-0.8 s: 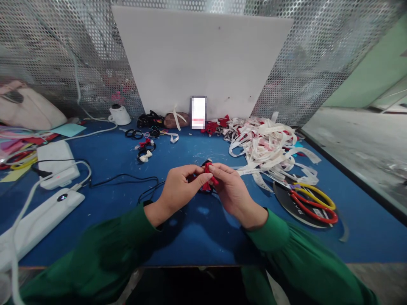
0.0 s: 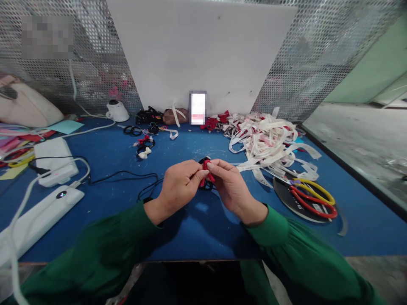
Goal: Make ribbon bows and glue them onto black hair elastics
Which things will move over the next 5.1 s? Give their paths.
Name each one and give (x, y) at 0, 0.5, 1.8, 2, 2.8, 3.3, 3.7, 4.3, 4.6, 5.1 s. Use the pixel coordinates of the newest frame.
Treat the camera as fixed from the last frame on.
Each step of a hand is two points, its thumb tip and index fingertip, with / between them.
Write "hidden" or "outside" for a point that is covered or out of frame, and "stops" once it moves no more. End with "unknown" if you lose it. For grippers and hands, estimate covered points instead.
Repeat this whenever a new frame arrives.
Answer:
red ribbon bow on black elastic: (207, 171) (205, 174) (199, 163) (200, 162) (201, 164) (199, 162) (201, 164) (206, 170) (204, 165) (206, 166)
left hand: (206, 170)/(202, 183) (201, 162)/(204, 180) (202, 162)/(200, 169) (203, 160)/(201, 169) (204, 160)/(200, 173) (203, 160)/(198, 172) (205, 161)/(200, 174) (209, 165)/(206, 175) stops
right hand: (207, 165)/(209, 168) (208, 163)/(211, 169) (203, 167)/(205, 171) (202, 168)/(205, 172) (203, 168)/(205, 172) (208, 164)/(208, 169) (204, 166)/(202, 161) (207, 167)/(205, 164) stops

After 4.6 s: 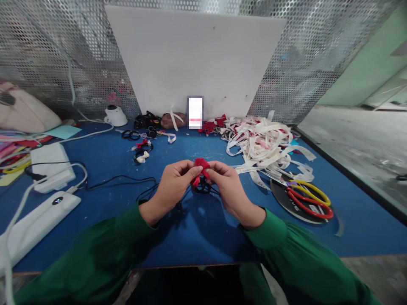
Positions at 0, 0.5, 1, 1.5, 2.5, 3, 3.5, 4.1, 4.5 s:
red ribbon bow on black elastic: (201, 169) (204, 169) (202, 168) (171, 141) (140, 152) stops
red ribbon bow: hidden hidden hidden hidden hidden hidden hidden (215, 119) (206, 162)
left hand: (206, 167)/(200, 177) (206, 166)/(202, 178) (199, 160)/(200, 175) (172, 142)/(172, 146) (191, 156)/(193, 159) (188, 150)/(191, 169) (191, 153)/(192, 171) (191, 152)/(192, 161) (206, 163)/(204, 162)
right hand: (203, 169)/(201, 169) (204, 169)/(203, 170) (205, 168)/(205, 168) (207, 164)/(206, 161) (211, 160)/(210, 160) (229, 145)/(228, 149) (222, 131)/(220, 132) (217, 117)/(219, 122) (211, 162)/(219, 162)

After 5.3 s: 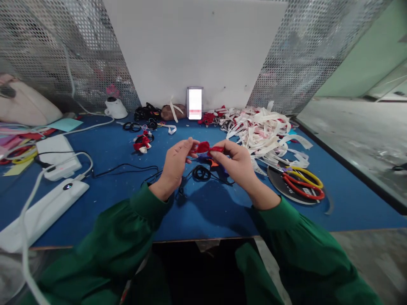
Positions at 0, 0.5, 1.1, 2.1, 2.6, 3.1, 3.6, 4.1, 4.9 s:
red ribbon bow: (207, 149) (206, 153) (193, 146) hidden hidden (179, 163) stops
black hair elastic: hidden hidden (200, 173) (201, 172) (200, 170) (191, 138) (192, 140) (187, 136) (187, 136)
blue hot glue gun: (212, 161) (212, 161) (212, 161) (217, 158) (235, 135) (238, 130) (217, 142) (209, 150) (208, 151)
left hand: (195, 138)/(201, 146) (203, 147)/(204, 155) (195, 140)/(192, 145) (194, 175)/(195, 175) (194, 172)/(197, 174) (196, 144)/(191, 142) (197, 143)/(196, 142) (193, 143)/(191, 136) (194, 144)/(191, 136)
right hand: (211, 151)/(212, 156) (211, 150)/(214, 156) (208, 163)/(207, 166) (213, 166)/(221, 166) (227, 140)/(226, 141) (230, 140)/(224, 137) (212, 153)/(212, 156) (208, 161)/(211, 163) (207, 161)/(212, 164)

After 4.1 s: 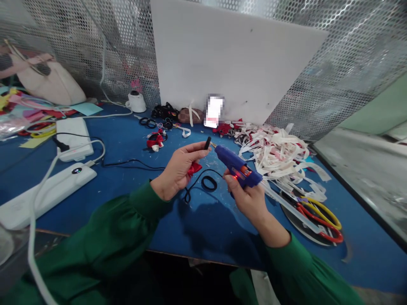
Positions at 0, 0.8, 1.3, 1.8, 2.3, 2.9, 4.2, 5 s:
right hand: (224, 175)/(226, 176) (224, 175)/(226, 177) (224, 175)/(227, 179) (224, 175)/(227, 178) (224, 174)/(227, 179) (225, 174)/(225, 175) (238, 162)/(227, 174) (241, 157)/(233, 171)

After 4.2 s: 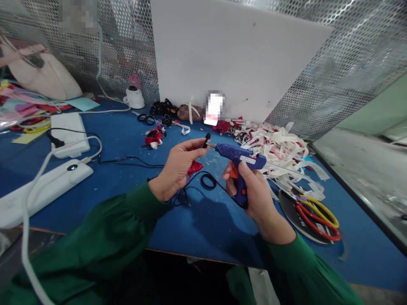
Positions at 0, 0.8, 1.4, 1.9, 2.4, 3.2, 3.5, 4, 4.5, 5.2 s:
red ribbon bow: (195, 167) (194, 166) (194, 165) (193, 165) (195, 169) (196, 169) (199, 171) (211, 178) (213, 175) (219, 171)
black hair elastic: (207, 141) (208, 140) (206, 138) (205, 139) (210, 143) (210, 146) (212, 148) (216, 153) stops
blue hot glue gun: (240, 161) (239, 167) (241, 168) (242, 163) (246, 161) (231, 162) (231, 161) (235, 158) stops
left hand: (213, 150)/(209, 140) (214, 151)/(209, 141) (213, 150)/(208, 139) (212, 148)/(207, 138) (215, 153)/(213, 143) (215, 154)/(212, 145) (217, 156)/(215, 147) (220, 162)/(218, 153) (222, 160)/(217, 151) (223, 162)/(219, 154)
right hand: (239, 160)/(227, 172) (241, 155)/(233, 169) (242, 156)/(235, 168) (249, 154)/(238, 168) (250, 155)/(236, 168) (228, 157)/(228, 162) (230, 159)/(235, 159) (214, 173)/(218, 177) (220, 169)/(219, 170) (222, 168)/(222, 169)

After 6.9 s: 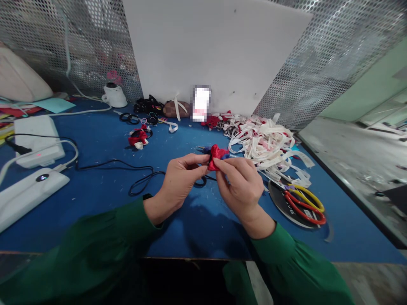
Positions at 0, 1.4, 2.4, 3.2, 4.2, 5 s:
red ribbon bow: (216, 158) (219, 165) (213, 169) (212, 162) (212, 168) (211, 168)
black hair elastic: (210, 159) hidden hidden (201, 179) hidden hidden
left hand: (216, 167)/(213, 157) (220, 171)/(221, 163) (218, 168)/(214, 172) (217, 165)/(211, 167) (218, 163)/(212, 176) (217, 166)/(210, 176)
right hand: (221, 168)/(211, 162) (223, 159)/(225, 162) (216, 163)/(218, 168) (221, 163)/(215, 153) (217, 164)/(212, 164) (215, 166)/(209, 166)

